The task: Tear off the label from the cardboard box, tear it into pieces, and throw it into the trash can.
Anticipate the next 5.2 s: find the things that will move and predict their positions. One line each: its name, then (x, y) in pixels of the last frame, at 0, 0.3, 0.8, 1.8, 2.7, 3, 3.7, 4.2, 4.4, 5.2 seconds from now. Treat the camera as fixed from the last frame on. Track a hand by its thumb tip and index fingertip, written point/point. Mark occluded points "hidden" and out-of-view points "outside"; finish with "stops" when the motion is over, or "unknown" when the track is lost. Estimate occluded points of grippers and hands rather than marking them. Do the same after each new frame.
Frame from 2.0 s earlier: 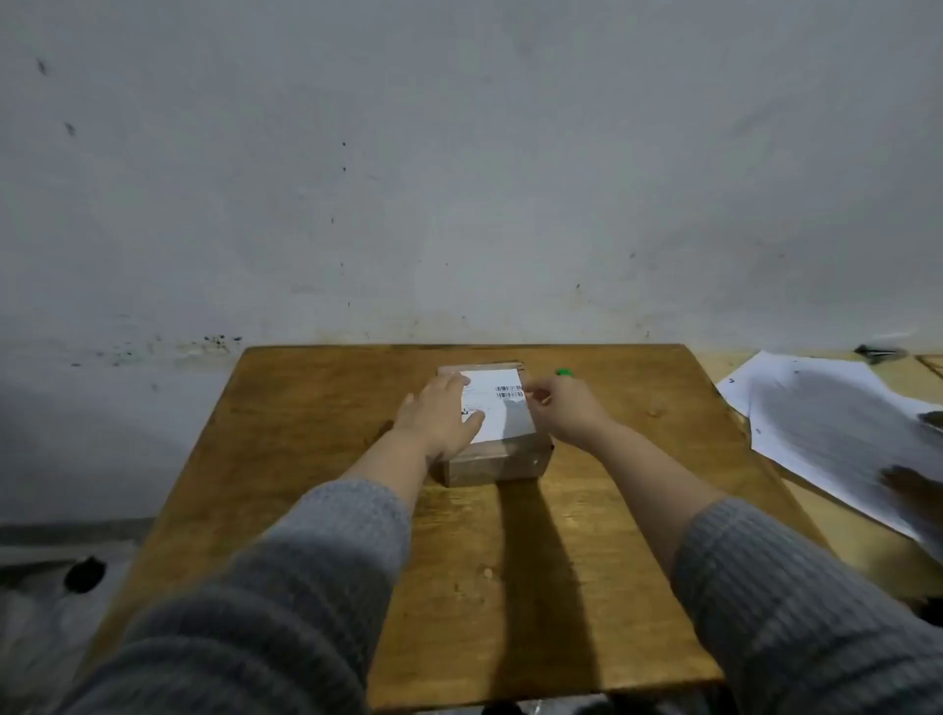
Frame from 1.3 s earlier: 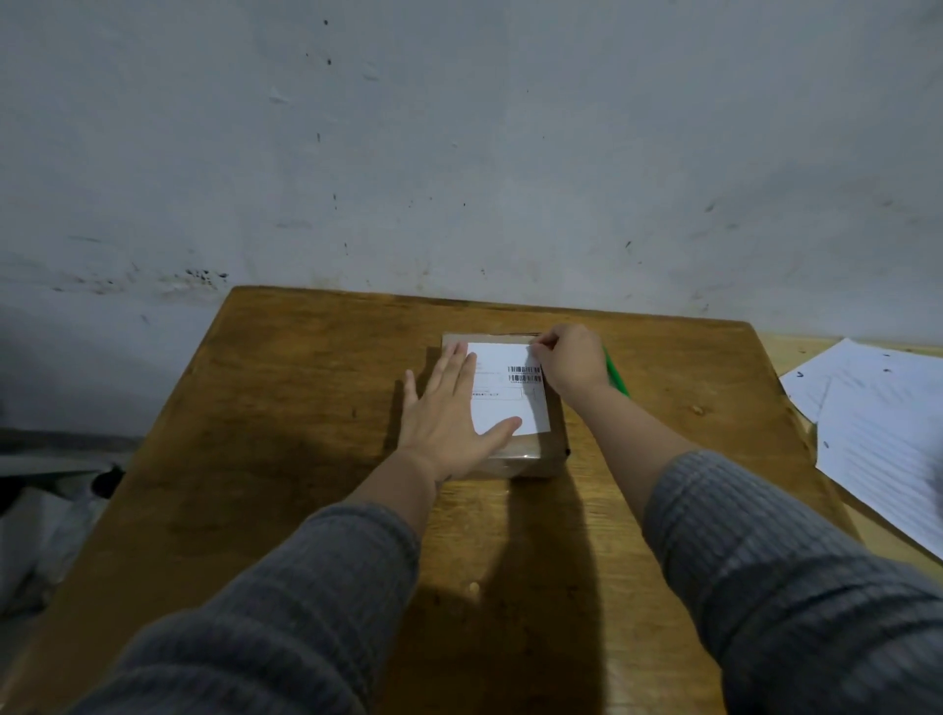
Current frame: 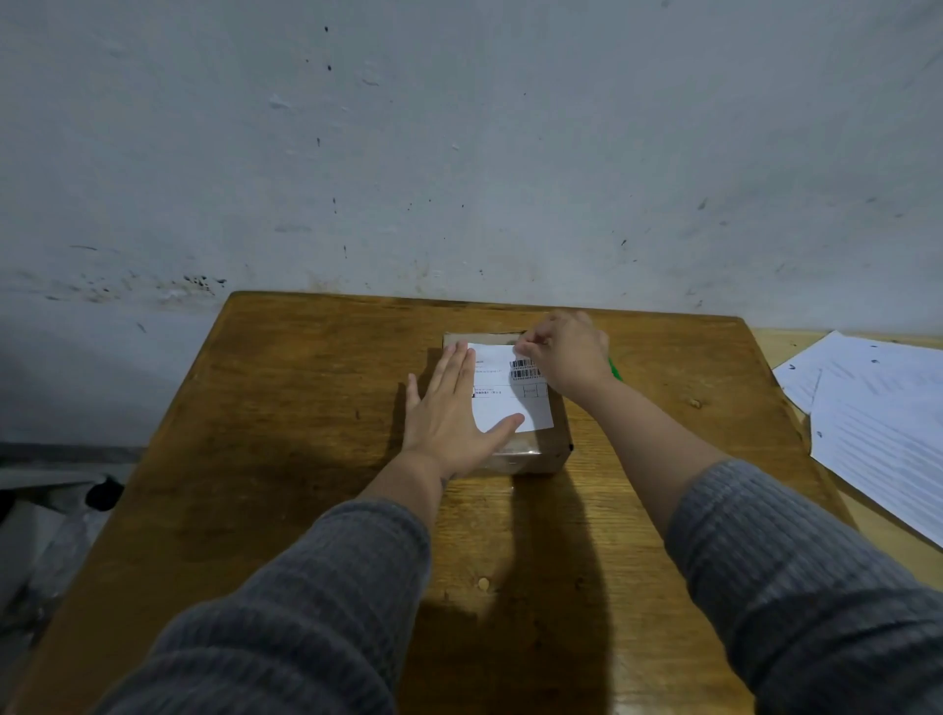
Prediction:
white barcode shipping label: (510, 388) (510, 389) (555, 355) (532, 523) outside outside outside outside outside outside
left hand: (520, 411)/(469, 341) (520, 410)/(469, 340) (526, 394)/(473, 329) (548, 480)/(549, 494) outside outside outside outside outside outside
right hand: (517, 340)/(518, 348) (522, 341)/(525, 355) (597, 302)/(598, 320) (568, 485)/(567, 452) outside outside outside outside outside outside

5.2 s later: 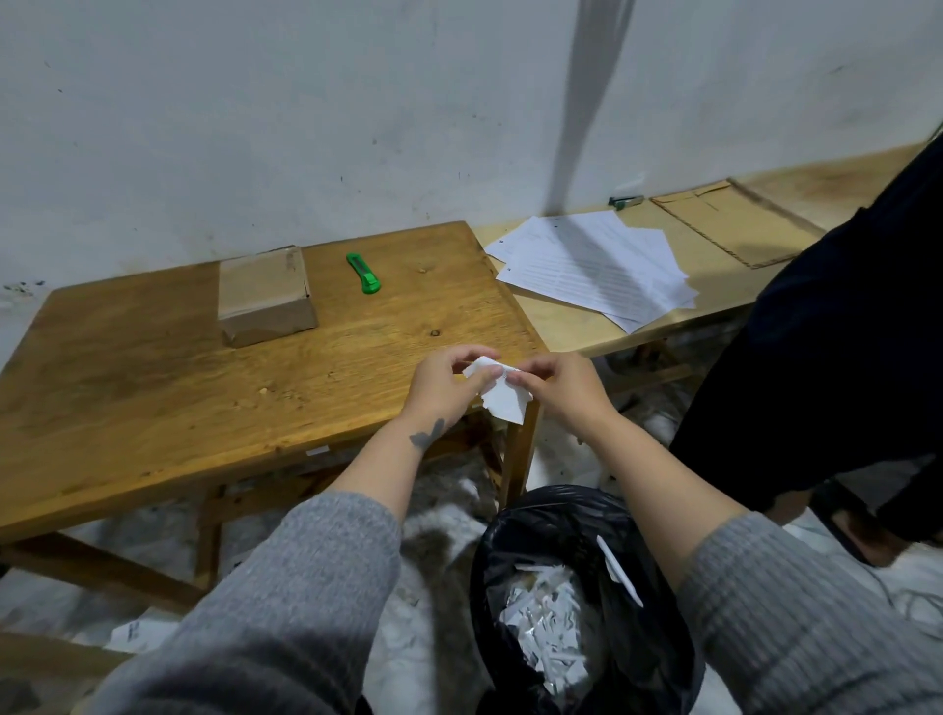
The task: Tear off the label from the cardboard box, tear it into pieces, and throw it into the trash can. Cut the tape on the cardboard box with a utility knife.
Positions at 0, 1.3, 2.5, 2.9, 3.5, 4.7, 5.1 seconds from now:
white barcode shipping label: (501, 389) (528, 422) hidden hidden hidden hidden hidden
green utility knife: (362, 273) (362, 273) (362, 273) (362, 273) (362, 273) (335, 242) (280, 232)
left hand: (500, 362)/(500, 353) (508, 387)/(511, 392) (566, 511)/(570, 503) (460, 369)/(465, 362) (266, 276)/(275, 271) (269, 275)/(251, 259) (250, 283)/(234, 260)
right hand: (506, 373)/(506, 379) (567, 414)/(559, 416) (596, 515)/(595, 504) (488, 363)/(483, 360) (323, 266)/(324, 268) (327, 244)/(330, 240) (286, 229)/(281, 230)

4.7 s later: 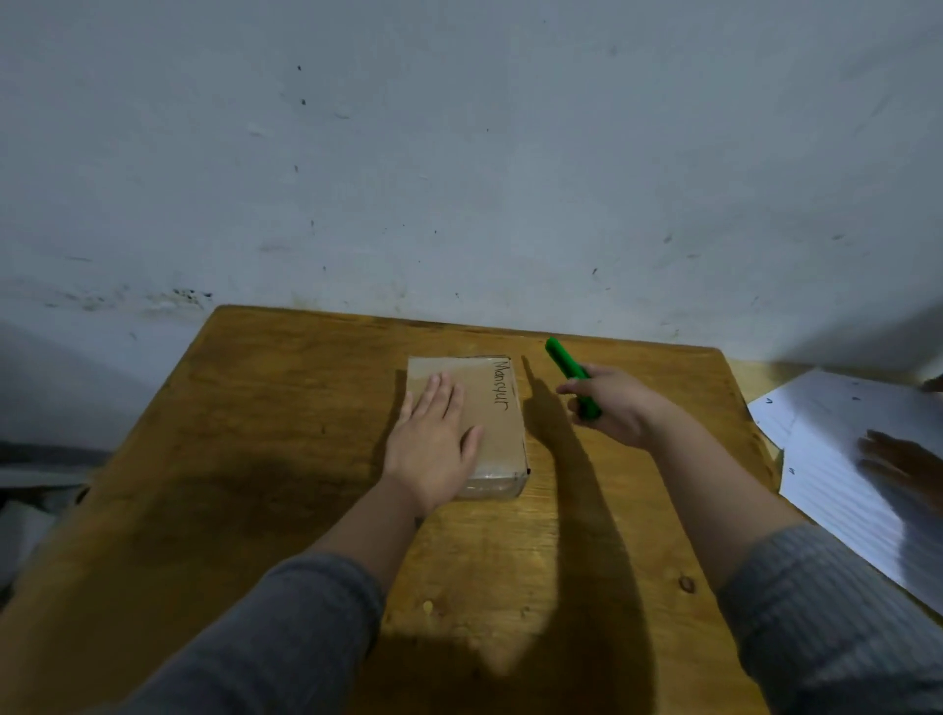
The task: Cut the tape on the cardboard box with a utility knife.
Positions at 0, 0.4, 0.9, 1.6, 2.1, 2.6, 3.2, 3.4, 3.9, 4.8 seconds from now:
small brown cardboard box: (466, 425) (442, 412) (445, 414) (444, 415) (445, 413) (444, 414) (454, 402) stops
green utility knife: (572, 376) (511, 352) (461, 343) (481, 346) (516, 344) (516, 349) (541, 378) (523, 419) (451, 444) (467, 437)
left hand: (480, 419)/(458, 374) (452, 419)/(435, 367) (463, 429)/(433, 368) (461, 429)/(432, 369) (461, 428)/(433, 368) (461, 428)/(434, 369) (486, 424)/(443, 355) (444, 462)/(429, 370) (416, 459)/(422, 385) (407, 462)/(421, 386)
right hand: (567, 387)/(563, 368) (524, 360)/(513, 350) (468, 348)/(459, 327) (492, 347)/(479, 327) (530, 344)/(516, 327) (529, 348)/(513, 330) (549, 388)/(548, 368) (538, 436)/(533, 415) (485, 457)/(451, 423) (495, 449)/(464, 416)

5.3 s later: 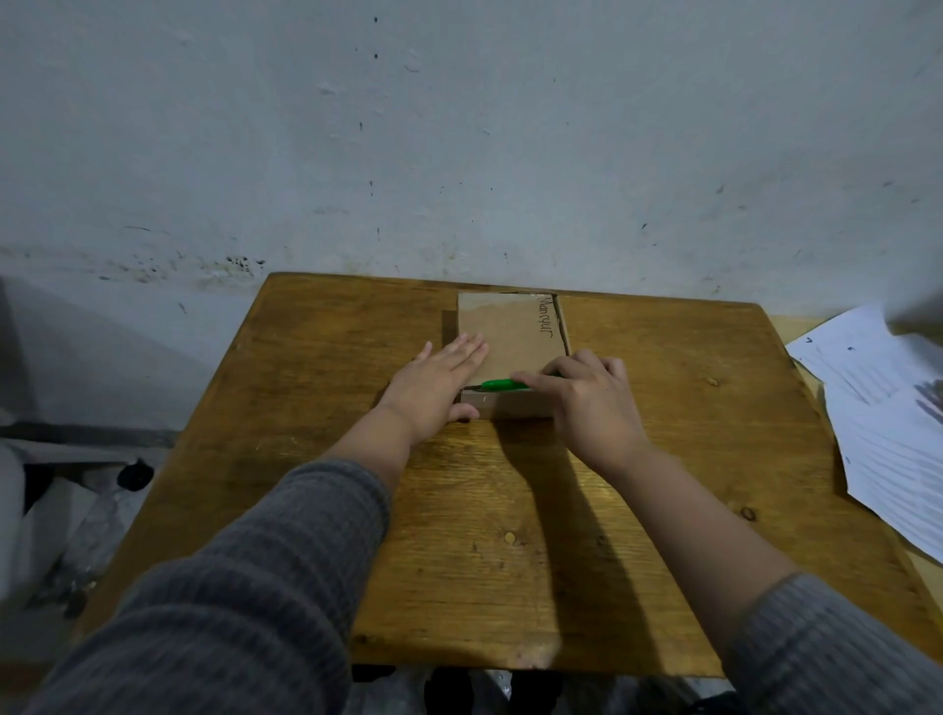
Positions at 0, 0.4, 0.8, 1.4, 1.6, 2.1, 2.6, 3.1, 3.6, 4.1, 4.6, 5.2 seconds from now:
green utility knife: (520, 383) (547, 379) (554, 379) (594, 383) (613, 381) (576, 371) (602, 373) (594, 369) (582, 366) (616, 369) (584, 372) (576, 366)
left hand: (477, 409)/(486, 336) (478, 408)/(488, 334) (510, 411)/(519, 330) (500, 410)/(516, 330) (504, 408)/(513, 327) (521, 392)/(507, 324) (520, 392)/(507, 325) (525, 384)/(508, 326) (524, 386)/(508, 326) (525, 384)/(508, 326) (530, 393)/(507, 323) (528, 393)/(507, 324)
right hand: (549, 393)/(518, 363) (576, 386)/(544, 355) (584, 389)/(554, 360) (623, 394)/(593, 367) (648, 388)/(610, 365) (602, 373)/(569, 349) (628, 379)/(595, 352) (621, 373)/(587, 346) (608, 363)/(572, 337) (647, 364)/(609, 342) (609, 366)/(575, 347) (600, 368)/(564, 336)

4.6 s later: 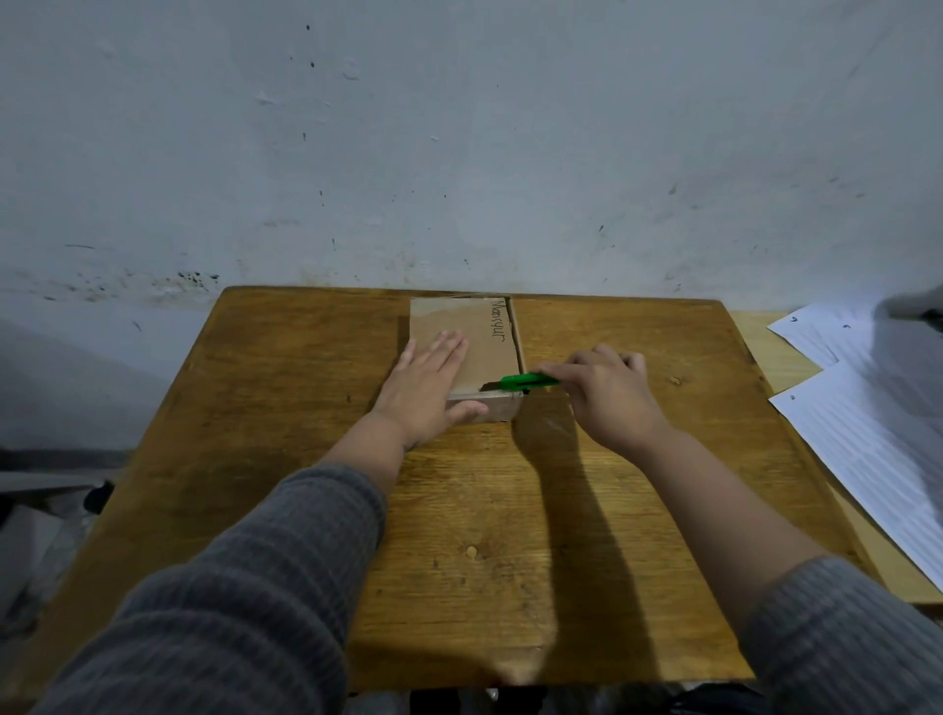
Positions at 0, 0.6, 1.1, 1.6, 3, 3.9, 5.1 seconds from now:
green utility knife: (541, 380) (532, 374) (534, 376) (520, 374) (493, 380) (598, 366) (633, 368)
left hand: (489, 402)/(466, 331) (487, 403)/(466, 333) (456, 380)/(464, 335) (449, 377)/(465, 338) (439, 420)/(447, 344) (492, 399)/(474, 338) (516, 354)/(496, 312)
right hand: (565, 373)/(531, 355) (555, 375)/(519, 344) (559, 374)/(523, 346) (545, 366)/(509, 350) (510, 388)/(483, 350) (619, 371)/(591, 349) (581, 355)/(585, 331)

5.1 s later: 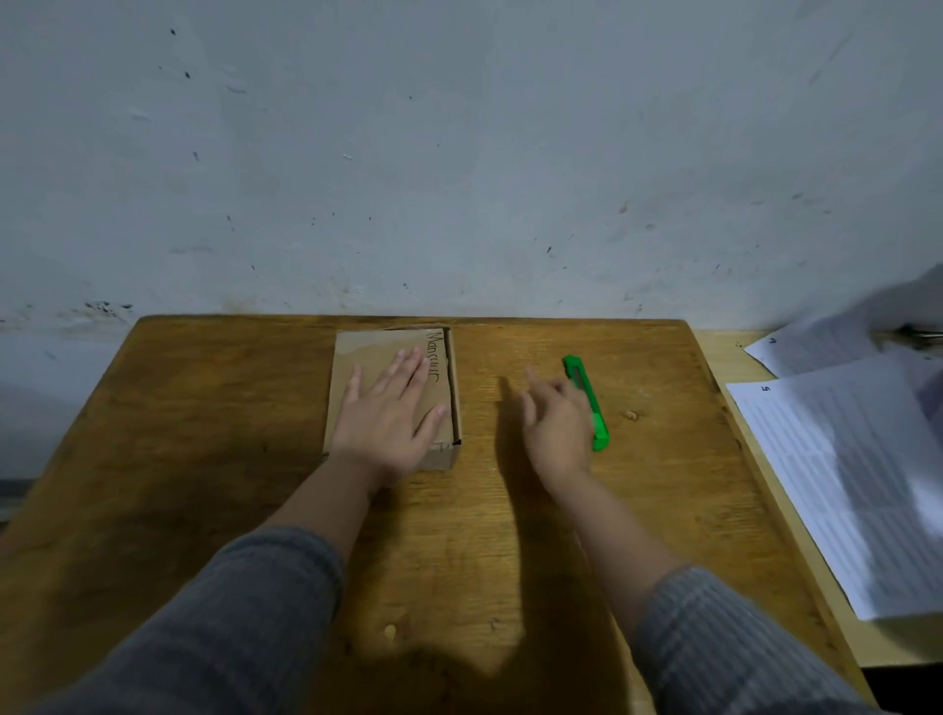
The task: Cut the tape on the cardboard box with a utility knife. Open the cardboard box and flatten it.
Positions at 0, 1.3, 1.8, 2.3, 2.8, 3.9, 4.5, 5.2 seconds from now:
small brown cardboard box: (393, 398) (337, 416) (350, 416) (353, 413) (358, 423) (424, 626) (428, 612) (434, 606)
left hand: (444, 400)/(427, 350) (370, 419)/(359, 367) (382, 426)/(362, 367) (384, 426)/(364, 367) (384, 450)/(370, 385) (344, 627)/(330, 537) (348, 631)/(328, 537) (451, 615)/(477, 551)
right hand: (524, 394)/(529, 366) (400, 456)/(393, 419) (464, 440)/(468, 403) (456, 406)/(449, 387) (434, 348)/(420, 339) (531, 646)/(532, 590) (505, 620)/(495, 577) (531, 612)/(537, 562)

